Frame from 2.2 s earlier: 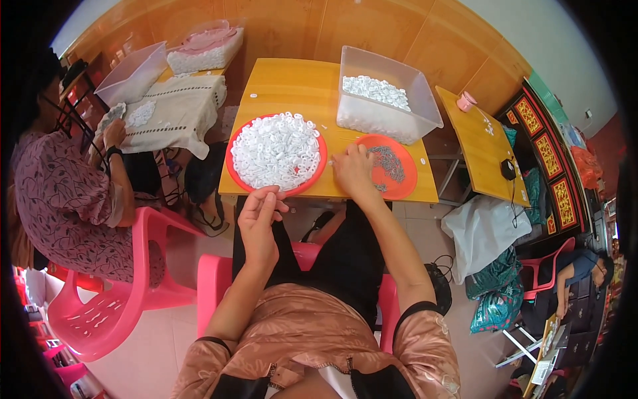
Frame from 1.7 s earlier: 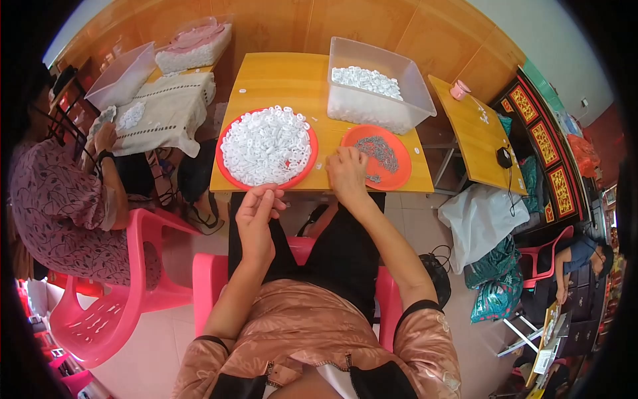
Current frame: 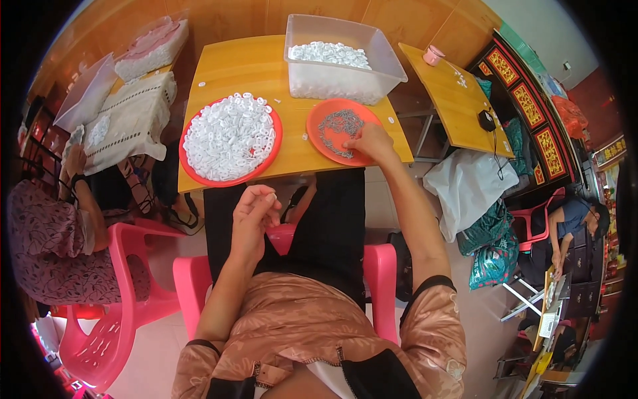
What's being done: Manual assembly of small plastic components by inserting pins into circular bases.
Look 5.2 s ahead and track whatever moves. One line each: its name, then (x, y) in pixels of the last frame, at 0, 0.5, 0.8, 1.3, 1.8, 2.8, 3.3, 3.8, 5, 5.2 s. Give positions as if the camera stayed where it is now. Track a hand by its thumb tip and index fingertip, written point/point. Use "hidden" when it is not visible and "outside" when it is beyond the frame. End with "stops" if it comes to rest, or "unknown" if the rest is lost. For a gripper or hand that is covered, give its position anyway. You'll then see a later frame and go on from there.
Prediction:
small white plastic insert: (274, 197) (273, 194) (256, 189) (252, 188) (246, 187) (245, 189) (246, 190) (247, 189) (225, 178) (222, 177)
left hand: (271, 196)/(273, 193) (266, 194)/(271, 188) (250, 192)/(254, 185) (251, 191)/(250, 186) (242, 191)/(244, 185) (244, 192)/(244, 189) (246, 195)/(246, 189) (244, 192)/(245, 188) (224, 182)/(228, 179) (220, 181)/(224, 178)
right hand: (351, 145)/(361, 143) (340, 139)/(345, 137) (287, 173)/(287, 174) (265, 187)/(256, 179) (261, 190)/(257, 175) (261, 190)/(260, 182) (262, 189)/(274, 189) (265, 188)/(266, 183) (239, 138)/(242, 134) (237, 141)/(242, 140)

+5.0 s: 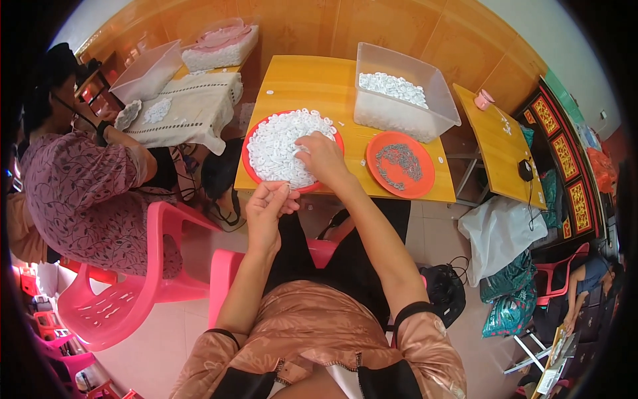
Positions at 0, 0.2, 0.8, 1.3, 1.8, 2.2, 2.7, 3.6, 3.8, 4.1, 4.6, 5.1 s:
small white plastic insert: (287, 184) (285, 182) (290, 190) (303, 194) (303, 197) hidden hidden hidden hidden hidden hidden hidden
white oval plastic base: hidden hidden (301, 176) (315, 189) (312, 195) (310, 197) (310, 199) (304, 215) (304, 213) (303, 206) (302, 203) (302, 210)
left hand: (286, 187)/(290, 185) (282, 185)/(286, 184) (284, 185)/(290, 186) (298, 192)/(302, 193) (301, 195)/(301, 194) (301, 199)/(300, 197) (309, 204)/(304, 203) (303, 226)/(313, 206) (311, 224)/(313, 201) (309, 217)/(313, 200) (297, 206)/(309, 195) (292, 208)/(317, 199)
right hand: (302, 150)/(305, 147) (298, 153)/(302, 152) (310, 171)/(304, 175) (324, 191)/(316, 184) (324, 194)/(315, 192) (320, 198)/(313, 195) (321, 203)/(315, 193) (319, 214)/(340, 201) (320, 211)/(334, 201) (316, 207)/(308, 211) (309, 214)/(311, 211) (302, 217)/(317, 218)

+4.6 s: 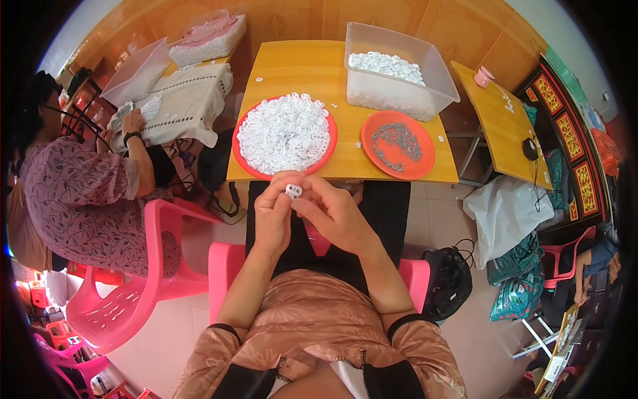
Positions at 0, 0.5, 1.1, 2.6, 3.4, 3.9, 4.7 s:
left hand: (287, 194)/(301, 181) (281, 197)/(309, 185) (278, 189)/(308, 182) (282, 191)/(302, 179) (297, 191)/(300, 180) (284, 176)/(289, 165) (298, 183)/(304, 178)
right hand: (300, 201)/(303, 198) (293, 205)/(309, 205) (295, 203)/(302, 190) (296, 202)/(304, 199) (306, 187)/(296, 199) (382, 65)/(376, 75) (344, 175)/(350, 155)

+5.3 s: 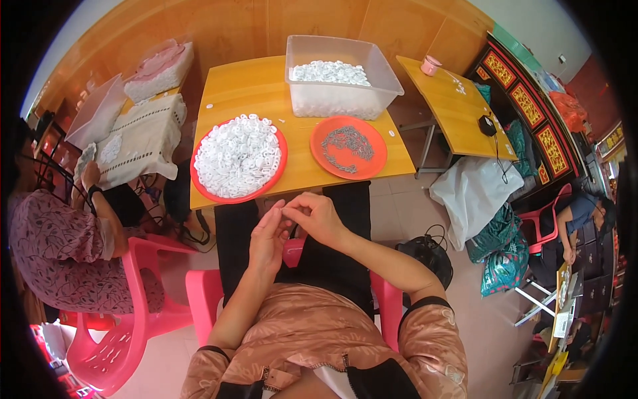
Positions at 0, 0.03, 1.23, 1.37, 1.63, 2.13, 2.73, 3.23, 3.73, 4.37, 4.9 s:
left hand: (278, 210)/(284, 203) (278, 211)/(284, 204) (277, 212)/(284, 204) (277, 212)/(284, 204) (276, 211)/(283, 203) (277, 211)/(284, 203) (277, 212)/(285, 204) (277, 211)/(284, 207) (278, 210)/(285, 206) (273, 209)/(273, 203) (271, 209)/(271, 206)
right hand: (291, 209)/(294, 208) (290, 212)/(292, 212) (342, 156)/(347, 156) (346, 152)/(350, 152) (353, 151)/(354, 150) (353, 155)/(357, 153) (343, 151)/(346, 151) (340, 148)/(347, 150) (333, 152)/(339, 154) (277, 205)/(277, 216) (280, 207)/(279, 207)

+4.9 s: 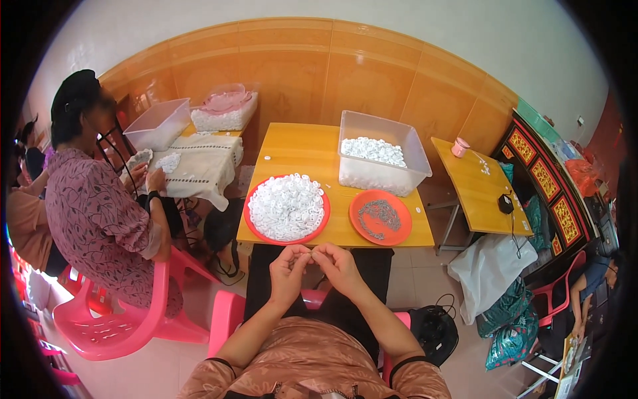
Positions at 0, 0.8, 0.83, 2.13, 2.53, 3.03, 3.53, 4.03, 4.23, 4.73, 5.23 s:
left hand: (309, 255)/(310, 252) (311, 259)/(313, 263) (312, 260)/(314, 263) (299, 254)/(306, 257) (298, 251)/(303, 244) (295, 250)/(299, 244) (297, 253)/(299, 248) unknown

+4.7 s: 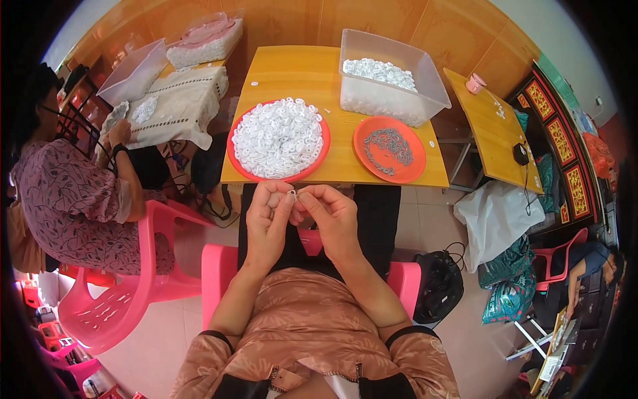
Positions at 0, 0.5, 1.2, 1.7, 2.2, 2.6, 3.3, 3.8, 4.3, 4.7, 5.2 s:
small white plastic insert: (292, 194) (294, 193) (294, 190) (289, 187) (286, 188) (291, 191) (291, 193) (291, 195) (302, 206) (287, 195) (292, 195)
white oval plastic base: hidden hidden hidden hidden (304, 180) (303, 190) (300, 190) (300, 192) (308, 199) (305, 198) (305, 191)
left hand: (292, 196)/(292, 191) (294, 195)/(293, 193) (295, 191)/(294, 188) (287, 186)/(289, 185) (286, 189)/(289, 185) (290, 194)/(294, 189) (286, 192)/(292, 192) (287, 193)/(291, 193) (303, 208)/(303, 202) (290, 195)/(291, 193) (295, 196)/(294, 194)
right hand: (307, 196)/(301, 194) (306, 196)/(302, 195) (314, 182)/(310, 183) (309, 149)/(309, 148) (313, 180)/(305, 176) (314, 190)/(303, 188) (312, 191)/(300, 186) (312, 192)/(300, 187) (316, 194)/(302, 192) (314, 192)/(301, 184) (314, 189)/(311, 178)

